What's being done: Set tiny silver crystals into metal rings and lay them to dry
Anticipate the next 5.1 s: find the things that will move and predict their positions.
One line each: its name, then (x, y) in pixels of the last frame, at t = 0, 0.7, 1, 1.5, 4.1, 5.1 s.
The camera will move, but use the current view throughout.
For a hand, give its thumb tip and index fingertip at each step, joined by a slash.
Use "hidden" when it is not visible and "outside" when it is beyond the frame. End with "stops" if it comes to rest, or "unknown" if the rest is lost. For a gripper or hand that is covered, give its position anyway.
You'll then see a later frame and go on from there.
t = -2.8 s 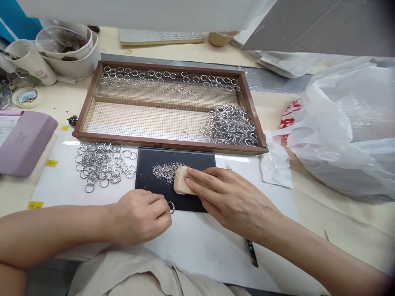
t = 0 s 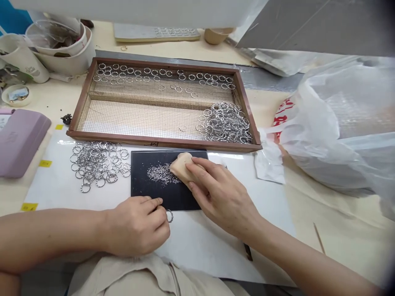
beige cloth pad: (182, 167) (142, 168) (154, 166) (155, 167) hidden (307, 142)
silver metal ring: (169, 216) (167, 214) (167, 214) (166, 214) (167, 208) (168, 207)
left hand: (164, 225)/(161, 222) (163, 224)/(157, 225) (162, 223)/(157, 223) (163, 223)/(158, 224) (162, 216)/(163, 219) (162, 208)/(162, 216)
right hand: (194, 182)/(186, 167) (157, 182)/(146, 173) (172, 178)/(160, 169) (171, 178)/(159, 171) unknown

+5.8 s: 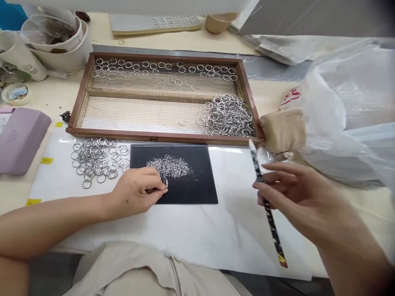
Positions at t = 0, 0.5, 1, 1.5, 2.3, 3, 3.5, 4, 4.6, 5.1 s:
black patterned picker pencil: (267, 203) (294, 185) (308, 208) (303, 217) (289, 214) (274, 210) stops
right hand: (257, 186)/(261, 172) (278, 182)/(266, 178) (249, 186)/(242, 180) (221, 187)/(223, 191) (224, 195)/(223, 203) (204, 192)/(204, 196) (203, 190)/(203, 195) stops

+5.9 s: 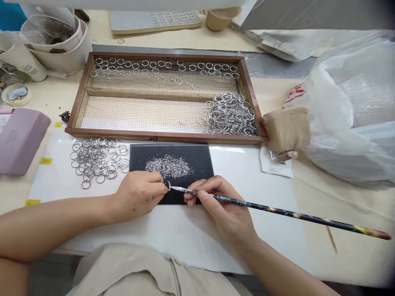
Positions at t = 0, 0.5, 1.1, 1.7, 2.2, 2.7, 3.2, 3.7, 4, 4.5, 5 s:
black patterned picker pencil: (278, 211) (288, 219) (283, 218) (276, 210) (277, 211) (277, 212) (283, 219) (282, 212) (279, 204) stops
right hand: (200, 191)/(200, 196) (207, 187)/(207, 192) (199, 185)/(199, 190) (202, 191)/(202, 196) (201, 191)/(201, 196) (201, 192)/(201, 197) (199, 184)/(199, 189) (202, 186)/(204, 192) stops

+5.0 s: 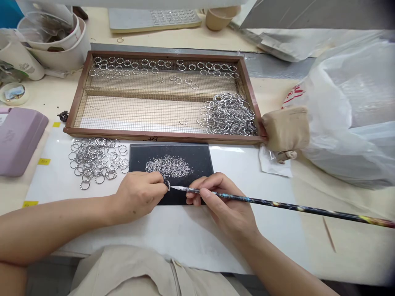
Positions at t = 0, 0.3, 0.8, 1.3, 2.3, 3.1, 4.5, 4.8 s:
black patterned picker pencil: (281, 206) (280, 206) (282, 206) (320, 204) (277, 214) (275, 216) (329, 162) (327, 159)
right hand: (201, 188)/(202, 194) (201, 189)/(202, 194) (203, 188)/(204, 195) (225, 174)/(225, 181) (202, 192)/(204, 197) (200, 191)/(201, 197) (217, 170)/(227, 174) (215, 172)/(231, 178)

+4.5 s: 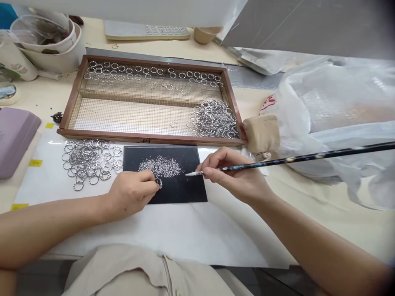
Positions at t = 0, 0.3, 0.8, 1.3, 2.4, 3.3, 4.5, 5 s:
black patterned picker pencil: (289, 160) (288, 158) (285, 167) (284, 171) (251, 174) stops
right hand: (203, 169)/(212, 173) (202, 171)/(216, 177) (201, 174)/(213, 180) (202, 173)/(215, 181) (186, 179)/(194, 182) stops

